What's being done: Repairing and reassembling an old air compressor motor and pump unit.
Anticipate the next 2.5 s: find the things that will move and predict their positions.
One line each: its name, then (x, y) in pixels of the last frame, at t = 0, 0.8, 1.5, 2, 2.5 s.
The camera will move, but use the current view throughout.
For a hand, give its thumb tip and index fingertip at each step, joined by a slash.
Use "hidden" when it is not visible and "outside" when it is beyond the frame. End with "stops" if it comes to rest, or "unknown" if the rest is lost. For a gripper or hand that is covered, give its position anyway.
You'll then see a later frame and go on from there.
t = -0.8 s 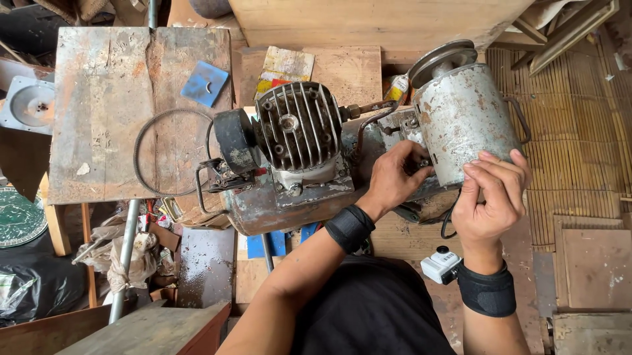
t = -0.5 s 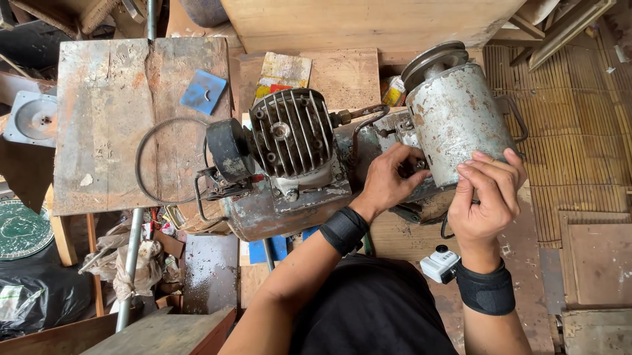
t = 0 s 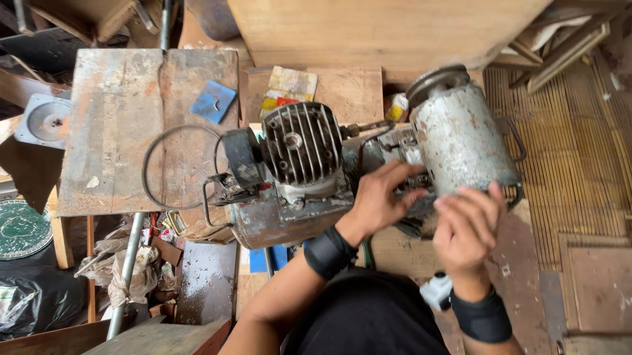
gray electric motor with pulley: (462, 140) (452, 134) (447, 135) (441, 133) (439, 135)
small metal bolt: (418, 185) (423, 199) hidden hidden hidden
left hand: (425, 194)/(424, 172) (419, 201)/(424, 194) (399, 168)/(406, 153) (391, 150)/(396, 136) (392, 151)/(392, 144)
right hand: (439, 201)/(436, 203) (424, 196)/(435, 193) (441, 185)/(456, 177) (437, 184)/(451, 175) (436, 185)/(450, 177)

